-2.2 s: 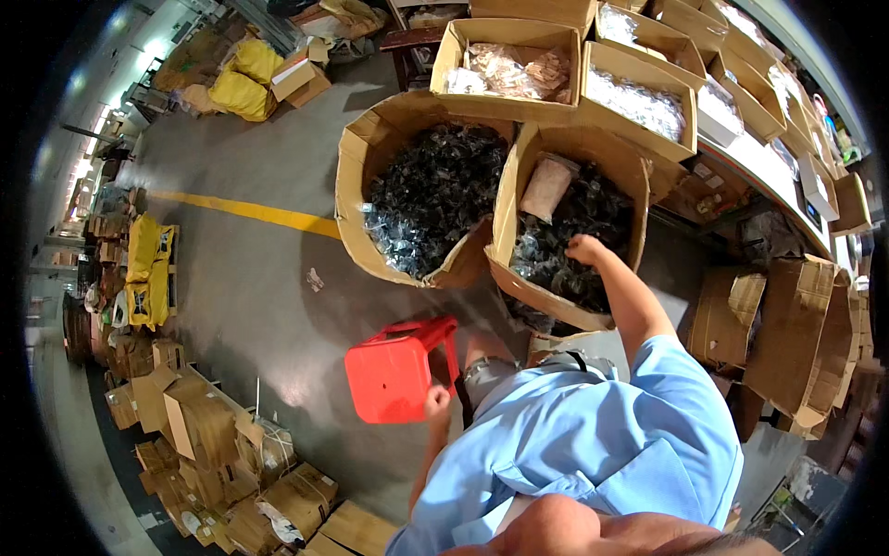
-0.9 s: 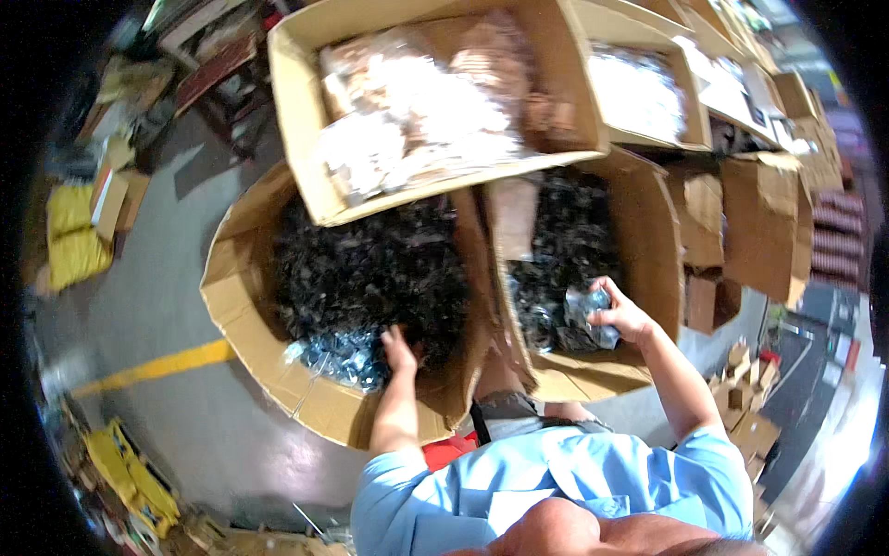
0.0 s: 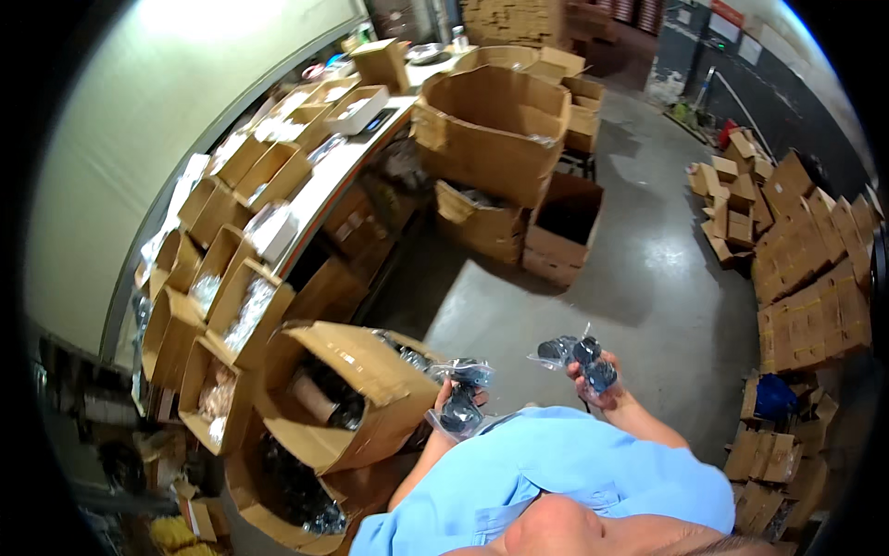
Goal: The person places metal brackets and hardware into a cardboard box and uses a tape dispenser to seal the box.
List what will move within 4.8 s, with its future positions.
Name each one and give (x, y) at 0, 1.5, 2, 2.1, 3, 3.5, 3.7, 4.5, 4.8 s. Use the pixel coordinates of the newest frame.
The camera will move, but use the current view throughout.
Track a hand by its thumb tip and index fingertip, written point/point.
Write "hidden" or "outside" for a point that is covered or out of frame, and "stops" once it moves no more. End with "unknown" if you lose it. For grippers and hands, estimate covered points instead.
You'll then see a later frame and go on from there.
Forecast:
small clear bags of black round parts: (579, 360) (727, 161) (676, 103) (674, 94) (622, 40) (575, 27) (561, 25) (477, 22) (452, 25)
small clear bags of black round parts: (463, 396) (672, 124) (632, 93) (635, 81) (591, 47) (554, 28) (541, 31) (493, 29) (473, 29)
left hand: (443, 379)/(468, 369) (663, 114)/(669, 114) (625, 88)/(631, 89) (627, 75)/(631, 75) (585, 45)/(587, 45) (548, 27)/(549, 27) (537, 31)/(537, 30) (493, 29)/(487, 28) (473, 30)/(469, 28)
right hand: (603, 353)/(583, 344) (738, 163)/(730, 158) (684, 102)/(678, 101) (681, 92)/(675, 91) (627, 38)/(622, 38) (578, 23)/(574, 24) (561, 22)/(558, 23) (474, 19)/(473, 22) (447, 23)/(447, 25)

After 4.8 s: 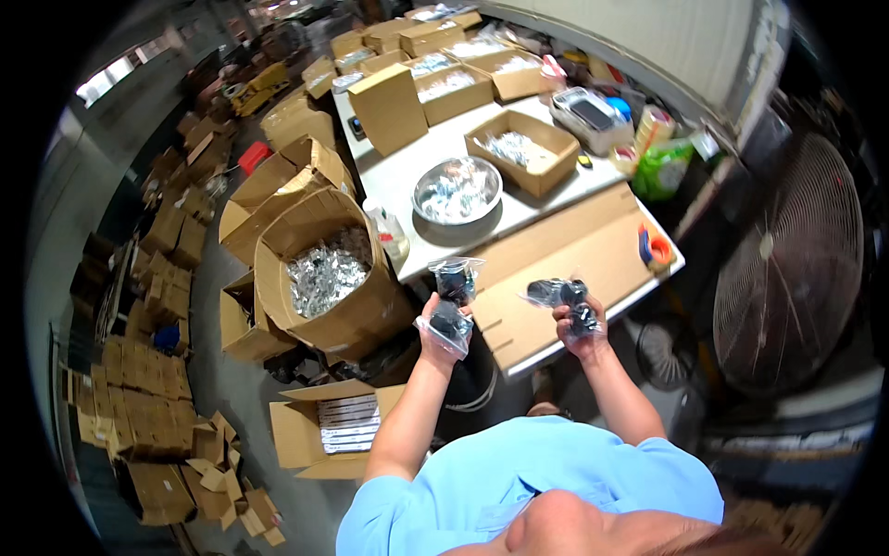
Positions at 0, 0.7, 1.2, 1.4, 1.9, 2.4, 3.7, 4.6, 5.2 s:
small clear bags of black round parts: (567, 302) (532, 185) hidden hidden hidden hidden hidden hidden hidden
small clear bags of black round parts: (450, 303) (488, 191) hidden hidden hidden hidden hidden hidden hidden
left hand: (432, 291)/(459, 296) (466, 196)/(477, 189) (513, 217)/(572, 218) (454, 522)/(574, 441) unknown
right hand: (588, 293)/(574, 285) (532, 173)/(520, 173) (547, 302)/(543, 306) (501, 368)/(500, 368) (405, 509)/(405, 507) (345, 522)/(346, 519) (254, 394)/(257, 393) (283, 311)/(286, 309) (272, 315)/(280, 310)

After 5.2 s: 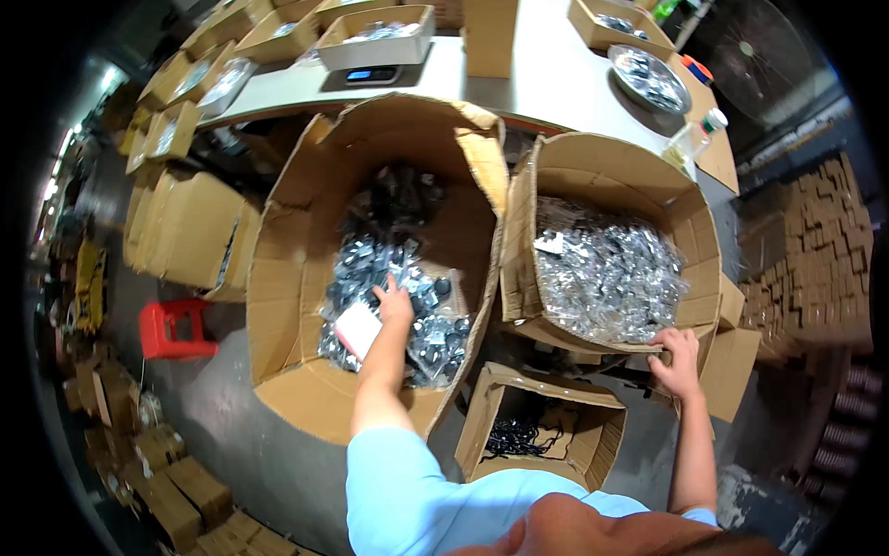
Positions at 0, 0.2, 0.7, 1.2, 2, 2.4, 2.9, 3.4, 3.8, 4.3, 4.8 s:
clear zip bag of dark round caps: hidden hidden (388, 265) (408, 296) (521, 446) (736, 474) (788, 408) (793, 329) (792, 265) (729, 104) (663, 27)
clear bag of silver metal brackets: hidden hidden (590, 309) (623, 298) (716, 316) (749, 480) (761, 483) (811, 376) (819, 309) (801, 227) (776, 161)
left hand: (402, 300)/(404, 293) (398, 302)/(400, 294) (363, 278)/(366, 272) (375, 312)/(377, 302) (473, 485)/(466, 498) (739, 467)/(742, 466) (793, 393)/(796, 392) (792, 318)/(795, 314) (791, 252)/(793, 248) (726, 82)/(728, 79) (659, 14)/(653, 9)
right hand: (655, 364)/(657, 345) (638, 297)/(636, 293) (584, 305)/(589, 286) (598, 270)/(596, 263) (708, 273)/(713, 270) (747, 469)/(744, 473) (762, 474)/(760, 476) (809, 363)/(807, 364) (815, 299)/(814, 301) (794, 220)/(793, 222) (769, 156)/(768, 158)

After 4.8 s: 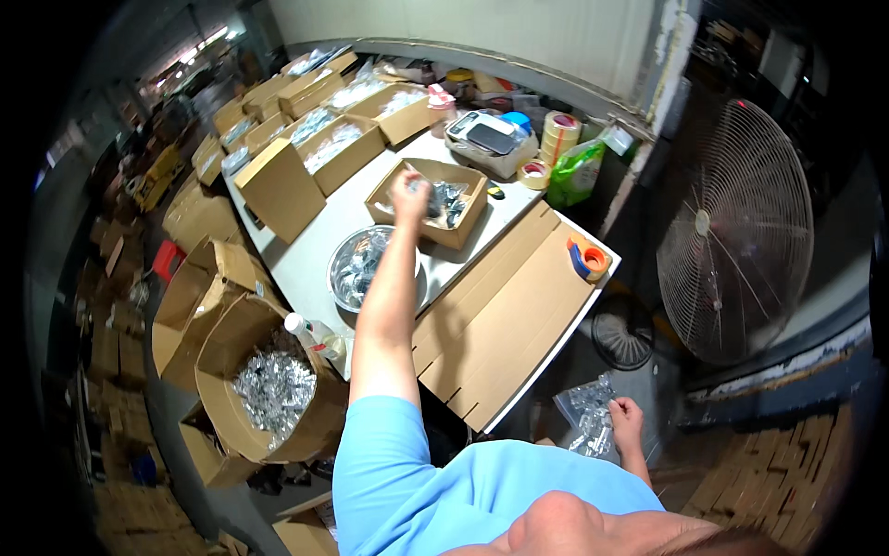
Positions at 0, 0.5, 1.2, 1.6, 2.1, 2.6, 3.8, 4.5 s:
clear bag of silver metal brackets: (589, 417) (461, 207) (447, 206) (447, 206) hidden hidden hidden hidden
left hand: (423, 182)/(418, 176) (460, 474)/(456, 473) (519, 552)/(516, 552) outside outside outside (214, 524)/(216, 524) (198, 482)/(201, 482)
right hand: (612, 405)/(611, 407) (481, 223)/(482, 223) (427, 413)/(431, 415) (405, 541)/(413, 542) outside outside (258, 409)/(265, 404) (258, 443)/(264, 445)

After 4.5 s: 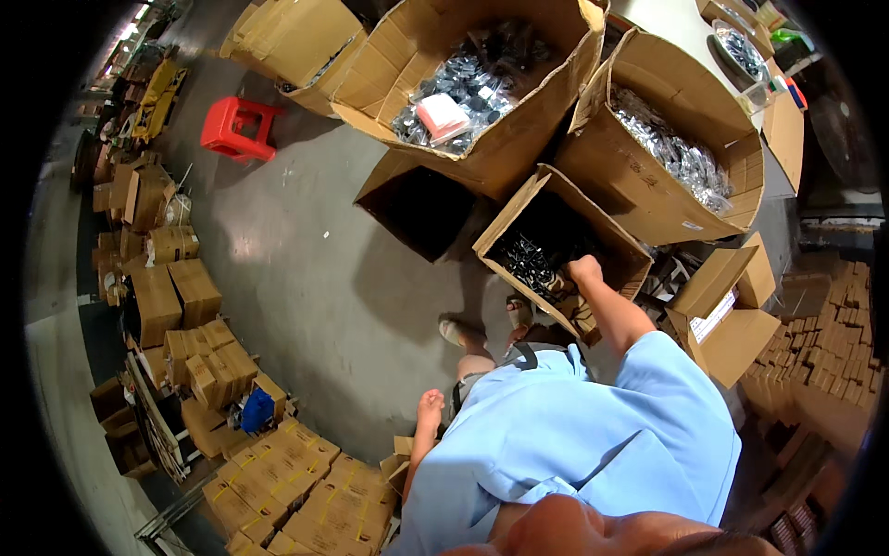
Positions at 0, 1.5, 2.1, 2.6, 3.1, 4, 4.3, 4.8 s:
bunch of black bent wire brackets: (564, 275) hidden hidden hidden hidden (554, 345) (606, 460) (645, 508)
bunch of black bent wire brackets: hidden hidden hidden hidden hidden (420, 249) (546, 383) (672, 445)
left hand: (441, 394)/(439, 391) (445, 233)/(446, 234) (435, 201)/(431, 197) (421, 191)/(420, 188) (432, 196)/(424, 189) (418, 274)/(435, 255) (548, 399)/(566, 379) (671, 455)/(680, 446)
right hand: (575, 264)/(578, 266) (599, 273)/(610, 276) (625, 286)/(634, 291) (617, 281)/(623, 286) (618, 281)/(620, 284) (580, 333)/(575, 325) (618, 456)/(615, 443) (657, 510)/(661, 502)

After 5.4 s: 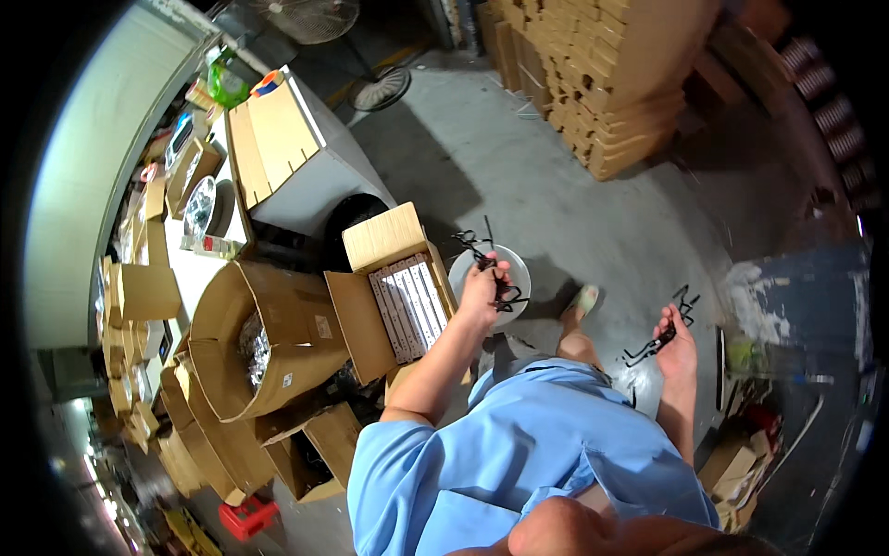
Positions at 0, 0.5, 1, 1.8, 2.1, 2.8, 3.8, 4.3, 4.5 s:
bunch of black bent wire brackets: (664, 329) (631, 128) (491, 51) (313, 54) (284, 79) (195, 156) (196, 153) (193, 154) (190, 168)
bunch of black bent wire brackets: (492, 270) (518, 201) (416, 130) (270, 116) (245, 142) (195, 185) stops
left hand: (501, 269)/(496, 256) (525, 194)/(515, 192) (422, 120)/(413, 125) (274, 105)/(269, 114) (244, 137)/(239, 142) (199, 178)/(198, 179) (195, 177)/(195, 179) (195, 182)/(192, 189) (197, 183)/(190, 188)
right hand: (678, 312)/(673, 306) (624, 113)/(617, 115) (479, 41)/(475, 46) (305, 57)/(306, 65) (279, 83)/(281, 91) (191, 164)/(194, 164) (191, 158)/(195, 159) (191, 156)/(195, 158) (201, 167)/(201, 166)

